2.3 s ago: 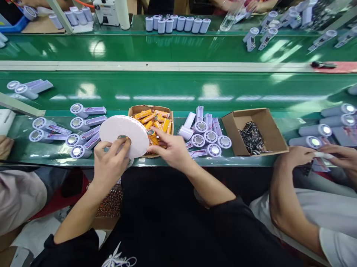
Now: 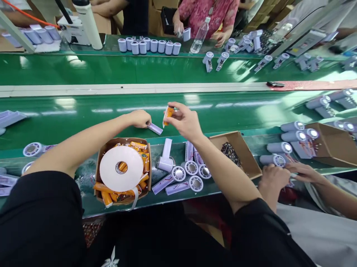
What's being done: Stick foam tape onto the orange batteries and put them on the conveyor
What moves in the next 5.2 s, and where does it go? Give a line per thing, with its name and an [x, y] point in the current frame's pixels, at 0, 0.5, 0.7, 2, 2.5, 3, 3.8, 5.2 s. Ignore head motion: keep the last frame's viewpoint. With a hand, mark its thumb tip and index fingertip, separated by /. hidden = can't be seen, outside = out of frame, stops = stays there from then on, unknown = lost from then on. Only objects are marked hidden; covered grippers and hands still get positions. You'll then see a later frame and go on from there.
white foam tape roll: [122, 168] [122, 168] [122, 168] hidden [89, 193] [105, 184] [118, 179] [118, 179]
orange battery: [168, 115] [158, 128] [163, 129] [203, 130] stops
orange battery: hidden hidden hidden hidden [113, 229] [115, 248] [252, 190] [164, 132]
lilac handheld fan housing: [153, 127] [155, 127] [155, 127] [196, 127] stops
lilac handheld fan housing: [166, 156] [166, 156] [166, 156] [166, 156] [166, 156] [166, 156] [173, 148] [161, 129]
left hand: [144, 129]/[147, 130] [155, 122]/[155, 123] [157, 121]/[158, 121] unknown
right hand: [164, 122]/[166, 107] [157, 132]/[156, 125] [155, 132]/[154, 127] [111, 235]/[114, 220] [133, 193]/[142, 179] [120, 208]/[128, 177] [231, 181]/[239, 163] [162, 135]/[161, 129]

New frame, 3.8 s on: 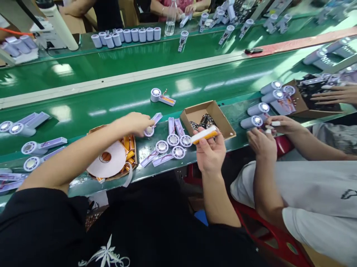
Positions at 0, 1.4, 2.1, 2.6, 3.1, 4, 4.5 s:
white foam tape roll: [106, 158] [106, 158] [108, 158] [87, 170] [67, 169] [89, 157] [79, 159]
orange battery: [205, 135] [145, 113] [166, 103] stops
orange battery: hidden hidden hidden hidden hidden [116, 136] [110, 145]
lilac handheld fan housing: [152, 125] [142, 112] [158, 100] stops
left hand: [141, 134]/[148, 128] [144, 108]/[145, 108] [102, 177]/[109, 167] [82, 186]/[79, 171] [74, 184]/[58, 169] [96, 174]/[90, 159] [95, 175]/[88, 162]
right hand: [198, 137]/[207, 123] [145, 118]/[144, 113] [128, 152]/[133, 148] [98, 201]/[111, 205] [121, 149]/[123, 142] [112, 133]/[112, 125] [98, 151]/[104, 138]

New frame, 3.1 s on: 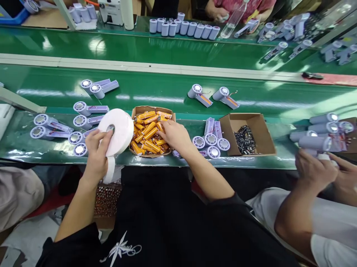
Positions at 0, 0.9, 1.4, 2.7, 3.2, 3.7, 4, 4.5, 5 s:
white foam tape roll: [115, 132] [133, 128] [133, 125] [150, 131] [150, 131] [150, 131] [152, 131] [133, 145] [116, 142]
orange battery: hidden [175, 114] [171, 120] [156, 88] [155, 95] [157, 98] [159, 101] stops
lilac handheld fan housing: [103, 89] [103, 89] [103, 89] [148, 98] [150, 97] [150, 95] [153, 98] stops
left hand: [116, 148]/[111, 129] [132, 146]/[135, 130] [136, 146]/[143, 130] [142, 101]/[143, 100] [149, 92]/[149, 94] [152, 88]/[152, 87] [148, 145]/[155, 132] [135, 160]/[136, 135] [120, 161]/[121, 147]
right hand: [160, 131]/[162, 125] [176, 109]/[169, 103] [161, 122]/[160, 113] [154, 92]/[152, 84] [155, 99]/[151, 95] [155, 102]/[154, 100] [171, 109]/[168, 108] [144, 151]/[147, 146] [134, 180]/[137, 165]

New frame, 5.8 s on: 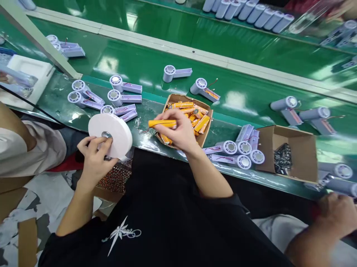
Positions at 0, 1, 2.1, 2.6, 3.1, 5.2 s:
white foam tape roll: [110, 136] [157, 140] [173, 134] [173, 134] [170, 127] [185, 127]
orange battery: [162, 123] [209, 131] [198, 75] [216, 75] [248, 75] [248, 75]
lilac handheld fan housing: [176, 73] [176, 73] [185, 83] [188, 81] [248, 84] [248, 84]
left hand: [114, 152]/[114, 139] [168, 157]/[167, 144] [187, 74]/[185, 76] [194, 73]/[192, 75] [160, 139]/[175, 134] [125, 101]/[127, 94]
right hand: [149, 128]/[150, 119] [221, 126]/[215, 121] [196, 78]/[196, 68] [191, 87]/[189, 84] [221, 164]/[214, 160] [262, 155]/[269, 146]

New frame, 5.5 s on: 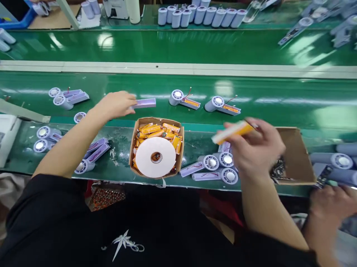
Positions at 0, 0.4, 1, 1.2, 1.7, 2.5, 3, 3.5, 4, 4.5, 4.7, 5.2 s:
white foam tape roll: [156, 157] [156, 157] [156, 157] [156, 157] [120, 159] [138, 159] [150, 153] stops
orange battery: [234, 132] [155, 97] [174, 100] [184, 102] stops
orange battery: hidden hidden hidden hidden hidden [181, 221] [235, 173] [238, 179] [169, 116] [150, 100] [150, 108] [149, 110]
lilac handheld fan housing: [138, 104] [151, 105] [155, 102] [175, 102] stops
lilac handheld fan housing: [81, 118] [81, 118] [81, 118] [81, 118] [81, 118] [81, 118] [81, 118] [107, 113] [144, 106] [146, 107] [146, 106] [146, 110]
left hand: [132, 114]/[135, 110] [148, 103]/[149, 103] [153, 96]/[154, 93] [154, 143]/[159, 130] [123, 174]/[126, 164] [128, 170]/[145, 164] [137, 161]/[143, 147] [108, 117]/[109, 111] [140, 107]/[144, 109] [145, 106]/[145, 105] [147, 102]/[148, 102] [154, 118]/[153, 114]
right hand: [223, 135]/[240, 124] [154, 104]/[153, 95] unknown

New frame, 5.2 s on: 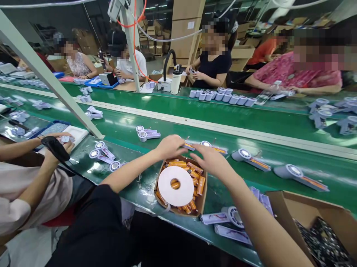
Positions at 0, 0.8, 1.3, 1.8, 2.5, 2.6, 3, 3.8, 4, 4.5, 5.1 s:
white foam tape roll: [176, 185] [152, 169] [152, 163] [164, 184] [172, 186] [174, 186] [175, 186] [180, 189] stops
orange battery: [190, 146] [209, 159] stops
orange battery: hidden hidden hidden hidden [205, 190] [207, 190] [216, 187] [215, 200] [211, 202] [218, 198] [218, 205]
lilac handheld fan housing: [186, 146] [200, 156] stops
left hand: [185, 154]/[183, 151] [150, 194]/[153, 172] [145, 178]/[152, 168] [157, 202]/[166, 188] [164, 196]/[177, 192] [166, 197]/[179, 194] [175, 205]/[183, 193] [208, 211]/[208, 207] [205, 205]/[202, 206] [200, 217]/[203, 221] [209, 218]/[194, 212]
right hand: [191, 156]/[188, 149] [165, 229]/[164, 241] [176, 159]/[174, 155] [192, 191]/[185, 186] [201, 205]/[197, 176] [203, 207]/[196, 178] [205, 193]/[210, 178] [204, 202]/[213, 190] [204, 206]/[214, 195] [220, 197]/[218, 181] [223, 204]/[219, 187]

